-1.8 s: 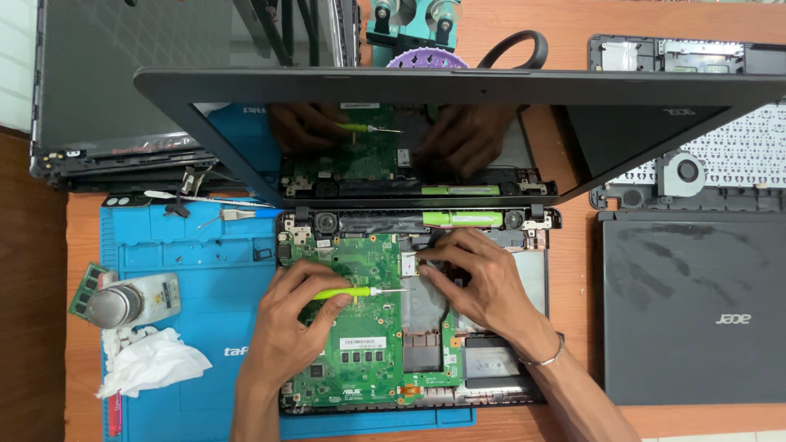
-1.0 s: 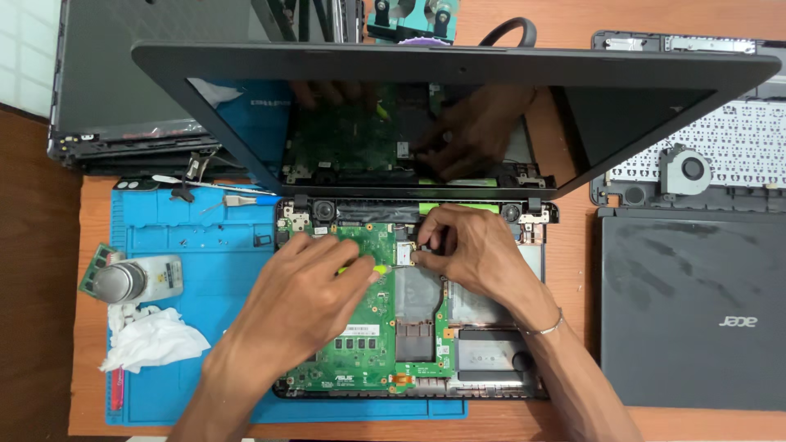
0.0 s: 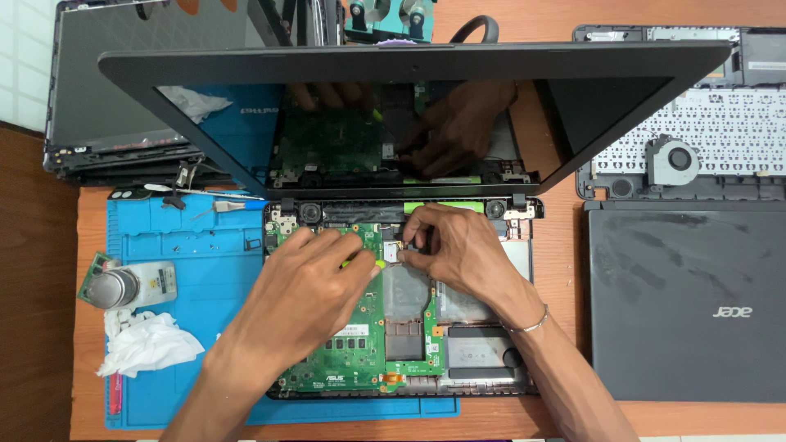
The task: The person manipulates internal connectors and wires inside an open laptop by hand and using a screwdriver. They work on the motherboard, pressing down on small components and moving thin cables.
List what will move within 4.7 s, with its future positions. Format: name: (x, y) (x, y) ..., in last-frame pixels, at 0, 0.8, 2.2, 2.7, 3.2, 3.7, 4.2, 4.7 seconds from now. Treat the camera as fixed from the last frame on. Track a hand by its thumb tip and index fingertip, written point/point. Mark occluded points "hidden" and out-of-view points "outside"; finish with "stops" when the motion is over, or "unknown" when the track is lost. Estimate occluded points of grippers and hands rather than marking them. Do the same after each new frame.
lime green precision screwdriver: (376, 264) (356, 265) (365, 263) stops
left hand: (366, 279)/(362, 271) (352, 277)/(343, 271) (362, 277)/(353, 271) stops
right hand: (406, 256)/(414, 242) (402, 259)/(408, 248) (399, 268)/(400, 259) (405, 265)/(404, 239) (407, 268)/(404, 241) (406, 274)/(410, 239) (406, 259)/(411, 237) (407, 260)/(411, 243)

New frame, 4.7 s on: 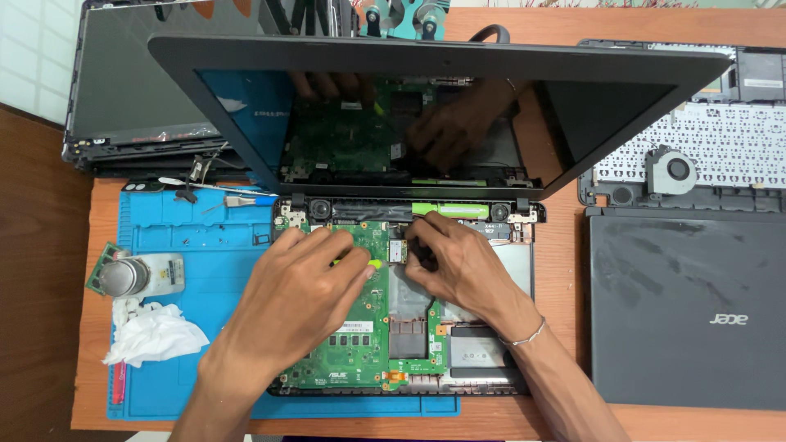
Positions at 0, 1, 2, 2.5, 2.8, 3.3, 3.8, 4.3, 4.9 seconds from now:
left hand: (366, 278)/(360, 265) (371, 276)/(360, 267) (373, 275)/(373, 263) (366, 277)/(382, 263) (367, 279)/(377, 263) (379, 271)/(369, 269) (374, 279)/(376, 267) (395, 282)/(397, 272) (403, 275)/(369, 274)

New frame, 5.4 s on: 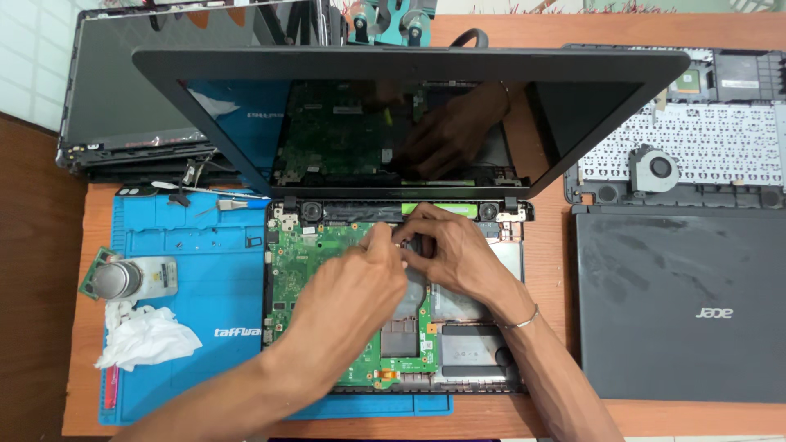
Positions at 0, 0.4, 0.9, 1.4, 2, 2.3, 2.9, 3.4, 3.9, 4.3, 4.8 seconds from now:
lime green precision screwdriver: hidden hidden hidden (268, 289) (248, 305) (251, 311) (193, 319) (168, 310) (156, 302) (160, 304) (153, 308)
left hand: (359, 277)/(363, 262) (346, 294)/(373, 262) (333, 294)/(358, 269) (262, 299)/(259, 284) (241, 313)/(243, 299) (247, 317)/(247, 305) (189, 329)/(185, 317) (164, 318)/(166, 306) (151, 311)/(153, 301) (154, 314)/(152, 304) (148, 317)/(143, 307)
right hand: (407, 258)/(403, 239) (407, 258)/(405, 242) (402, 256)/(400, 243) (397, 266)/(395, 243) (385, 270)/(385, 243) (382, 273)/(378, 241) (250, 299)/(244, 279) (228, 270)/(225, 258) (218, 244)/(207, 233) (225, 246)/(213, 241) (214, 247)/(211, 238)

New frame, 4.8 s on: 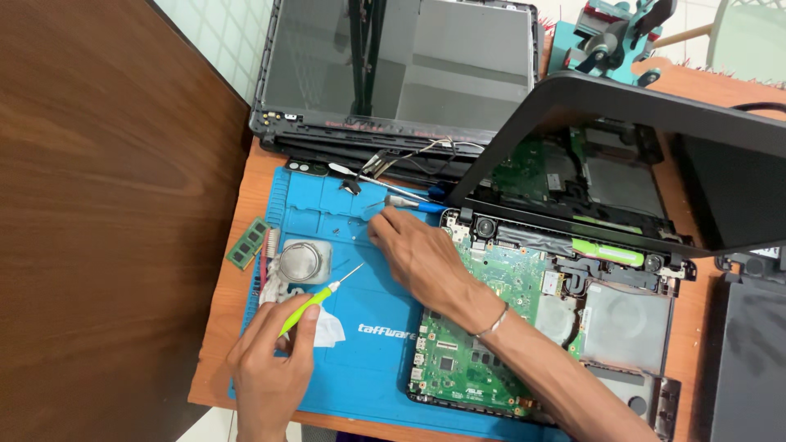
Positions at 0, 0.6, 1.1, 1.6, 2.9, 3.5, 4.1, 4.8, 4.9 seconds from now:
lime green precision screwdriver: (318, 298) (389, 319) (487, 338) (534, 322) (568, 306) hidden hidden (535, 312) (498, 312)
left hand: (314, 307)/(306, 295) (381, 327)/(377, 314) (475, 348)/(478, 330) (528, 336)/(523, 322) (550, 321)/(553, 312) (553, 318)/(559, 306) (551, 316)/(559, 305) (534, 324)/(523, 312) (498, 325)/(489, 309)
right hand: (381, 246)/(381, 237) (466, 304)/(470, 296) (530, 328)/(547, 321) (578, 324)/(577, 295) (568, 309)/(570, 285) (572, 311)/(572, 285) (572, 311)/(572, 284) (572, 319)/(576, 279) (560, 321)/(567, 278)

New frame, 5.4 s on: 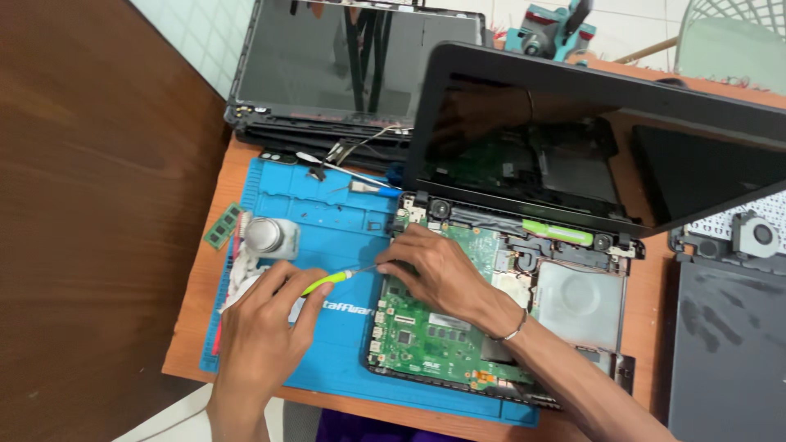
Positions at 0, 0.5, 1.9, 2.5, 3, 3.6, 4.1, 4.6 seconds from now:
lime green precision screwdriver: (330, 280) (308, 239) hidden hidden hidden hidden hidden hidden
left hand: (325, 290)/(320, 277) (302, 246)/(293, 239) (413, 193)/(410, 190) (428, 194)/(426, 194) (432, 207)/(428, 203) (424, 192)/(418, 193) (418, 200)/(416, 195) (415, 198)/(417, 185)
right hand: (384, 273)/(384, 263) (374, 264)/(369, 250) (431, 247)/(426, 220) (431, 251)/(427, 225) (432, 255)/(431, 232) (432, 254)/(428, 223) (433, 254)/(430, 225) (430, 256)/(435, 229)

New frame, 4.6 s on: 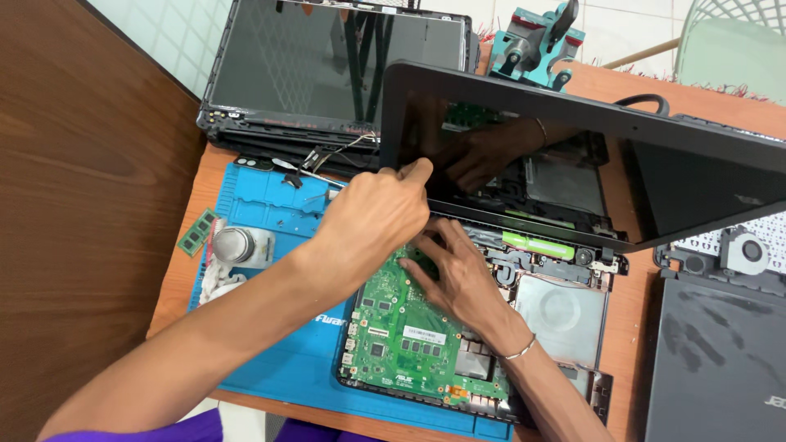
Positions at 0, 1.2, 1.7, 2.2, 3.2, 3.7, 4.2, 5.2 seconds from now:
left hand: (388, 209)/(390, 196) (383, 211)/(379, 213) (380, 210)/(381, 203) (388, 207)/(384, 207) (354, 205)/(354, 206) (364, 209)/(374, 200) (372, 204)/(376, 195) (372, 211)/(378, 197)

